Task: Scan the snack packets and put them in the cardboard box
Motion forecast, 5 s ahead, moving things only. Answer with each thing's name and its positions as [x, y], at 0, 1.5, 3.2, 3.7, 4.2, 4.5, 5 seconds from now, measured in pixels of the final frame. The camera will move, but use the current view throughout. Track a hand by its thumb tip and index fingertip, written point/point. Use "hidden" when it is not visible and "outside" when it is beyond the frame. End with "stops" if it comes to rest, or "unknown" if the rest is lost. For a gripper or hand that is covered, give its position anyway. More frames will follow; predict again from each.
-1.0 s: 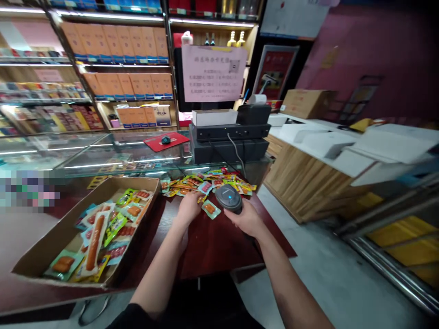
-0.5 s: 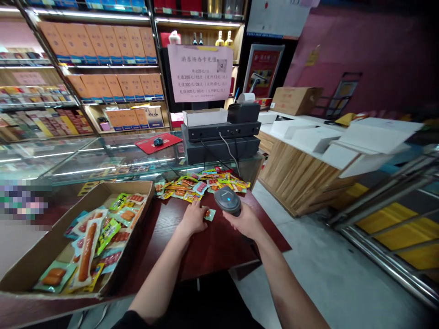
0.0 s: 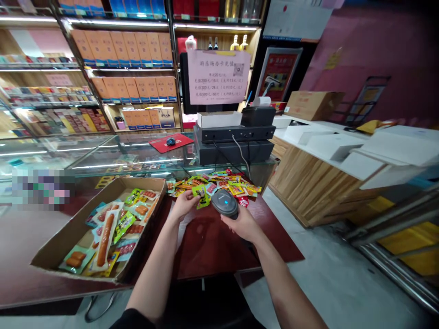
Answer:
gray handheld barcode scanner: [224, 203] [199, 202] [196, 202] [196, 201] [196, 200] [226, 199] [223, 203]
light blue snack packet: [211, 189] [211, 189] [177, 195] [150, 188] [138, 194] stops
left hand: [202, 197]/[201, 196] [170, 188]/[167, 185] [171, 195]/[172, 196] [142, 192]/[144, 192] [161, 192]/[159, 189] [204, 212]/[199, 196] [196, 207]/[189, 203]
right hand: [221, 216]/[220, 210] [197, 215]/[195, 208] [192, 214]/[191, 210] unknown

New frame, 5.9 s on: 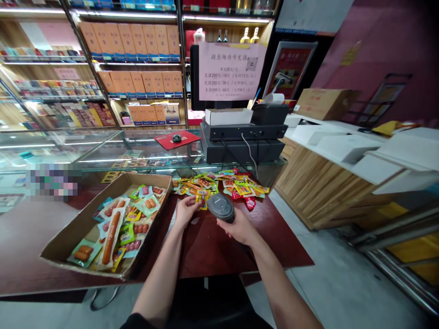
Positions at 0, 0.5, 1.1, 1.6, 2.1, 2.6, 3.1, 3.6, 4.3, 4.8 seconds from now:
gray handheld barcode scanner: [221, 207] [206, 206] [223, 201] [229, 202] [218, 205] [216, 207] [216, 207] [208, 205] [227, 201] [244, 205]
small yellow snack packet: [202, 198] [142, 184] hidden hidden hidden hidden hidden hidden hidden hidden
small yellow snack packet: hidden hidden hidden [206, 189] [193, 198] [193, 195] [194, 195] [151, 178] hidden hidden
left hand: [203, 202]/[199, 197] [151, 182]/[149, 184] [198, 191]/[200, 181] [206, 192]/[206, 187] [196, 195]/[196, 197] [196, 196]/[189, 193] [196, 196]/[190, 192] [152, 182]/[148, 183] [189, 185]/[184, 181] [222, 195]/[216, 187]
right hand: [217, 220]/[217, 217] [203, 219]/[205, 217] [219, 214]/[221, 213] [224, 214]/[226, 211] [214, 216]/[215, 214] [213, 219]/[214, 217] [213, 219]/[214, 217] [205, 218]/[208, 216] [222, 213]/[225, 213] [239, 217]/[240, 214]

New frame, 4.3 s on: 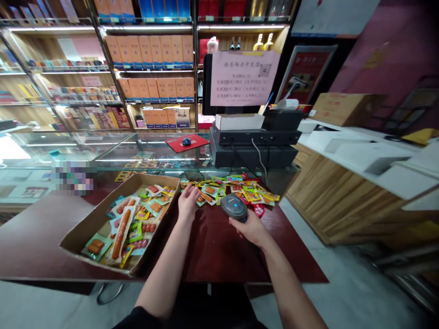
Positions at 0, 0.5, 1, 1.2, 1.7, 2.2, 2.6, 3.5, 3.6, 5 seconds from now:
gray handheld barcode scanner: [234, 207] [252, 212] [244, 213] [242, 214] [237, 214] [231, 212] [213, 210] [244, 214] [244, 214] [227, 219]
lime green snack packet: [219, 193] [219, 193] [219, 200] [217, 198] [215, 195] [201, 188] hidden hidden hidden hidden
pale green and yellow snack packet: hidden hidden hidden hidden hidden hidden [207, 190] [214, 191] [217, 196] [208, 202]
left hand: [197, 188]/[192, 184] [230, 200]/[224, 192] [218, 208]/[222, 199] [216, 203]/[215, 193] [216, 197]/[213, 195] [200, 189]/[196, 188] [153, 181]/[150, 181] [221, 202]/[217, 193] [222, 203]/[218, 199] [205, 199]/[201, 200]
right hand: [229, 219]/[231, 219] [246, 224]/[248, 221] [240, 224]/[241, 223] [237, 225]/[238, 220] [234, 227]/[235, 225] [227, 225]/[229, 223] [209, 224]/[212, 223] [239, 226]/[241, 223] [240, 227]/[242, 225] [224, 232]/[222, 228]

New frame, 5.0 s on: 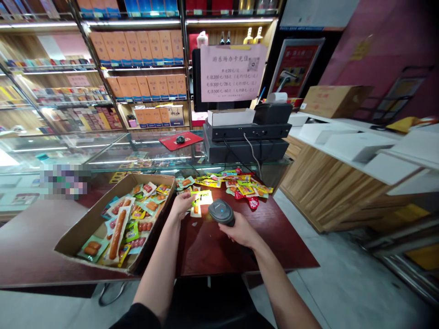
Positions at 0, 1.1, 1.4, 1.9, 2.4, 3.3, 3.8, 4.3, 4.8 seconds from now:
gray handheld barcode scanner: [222, 213] [208, 206] [223, 206] [225, 207] [223, 207] [224, 206] [203, 205] [214, 205] [224, 207]
long yellow sausage packet: [196, 208] [196, 208] [196, 208] [205, 199] [194, 188] [192, 188] [144, 185] [155, 188] [164, 189]
left hand: [200, 194]/[197, 197] [172, 187]/[168, 186] [194, 201]/[196, 194] [199, 208]/[201, 205] [200, 189]/[197, 189] [196, 188]/[193, 187] [144, 184]/[140, 181] [175, 185]/[169, 178] [192, 205]/[191, 196]
right hand: [219, 225]/[218, 222] [205, 220]/[205, 216] [219, 219]/[220, 215] [222, 219]/[224, 217] [221, 220]/[222, 218] [221, 219]/[223, 218] [201, 220]/[204, 217] [210, 219]/[212, 216] [220, 220]/[223, 219]

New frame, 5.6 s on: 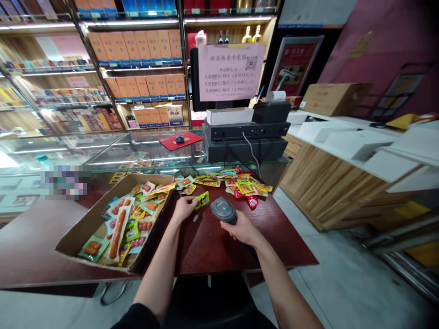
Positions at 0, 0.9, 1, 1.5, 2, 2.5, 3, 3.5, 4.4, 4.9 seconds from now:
gray handheld barcode scanner: [224, 210] [208, 208] [202, 209] [218, 205] [235, 189] [246, 179] [233, 186] [215, 206] [242, 221] [234, 213]
mint and lime green snack packet: [201, 200] [172, 189] [146, 186] hidden hidden hidden hidden hidden hidden hidden
bunch of colorful snack packets: [244, 186] [244, 186] [244, 186] [244, 186] [244, 186] [236, 185] [233, 195] [213, 217] [215, 207] [215, 207]
left hand: [199, 201]/[199, 200] [167, 190]/[168, 190] [148, 189]/[149, 189] [181, 185]/[182, 185] [227, 182]/[224, 176] [197, 176]/[189, 173] [205, 187]/[200, 182] [192, 201]/[191, 194] unknown
right hand: [221, 223]/[223, 220] [206, 223]/[208, 221] [201, 224]/[203, 221] [216, 219]/[218, 216] unknown

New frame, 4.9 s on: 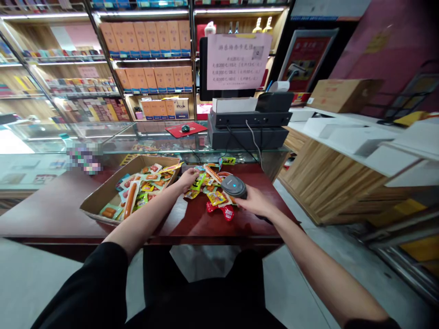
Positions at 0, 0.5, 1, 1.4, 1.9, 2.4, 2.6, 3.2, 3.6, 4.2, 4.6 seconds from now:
gray handheld barcode scanner: [234, 186] [213, 194] [213, 193] [226, 180] [215, 183] [203, 177] [189, 176] [236, 183] [239, 185] [216, 186] [210, 179]
lime green snack packet: [200, 178] [195, 181] [197, 174] [207, 168] [201, 164] [175, 162] hidden hidden hidden hidden hidden
small yellow snack packet: hidden hidden hidden [214, 196] [214, 196] [214, 196] [214, 196] [214, 196] [218, 198] [201, 173] [194, 171]
left hand: [201, 173]/[201, 172] [197, 188]/[197, 181] [194, 177]/[193, 172] [203, 169]/[199, 167] [195, 164]/[192, 166] [170, 162]/[168, 162] [128, 165]/[127, 165] [211, 187]/[210, 184] [219, 199]/[207, 198] [204, 179]/[199, 174] [196, 178]/[196, 172]
right hand: [232, 198]/[230, 188] [214, 205]/[211, 197] [206, 205]/[206, 195] [222, 193]/[222, 182] [211, 193]/[210, 184] [197, 188]/[199, 178] [185, 187]/[186, 178] [229, 193]/[231, 185] [233, 193]/[236, 188] [213, 196]/[213, 186] [207, 188]/[206, 179]

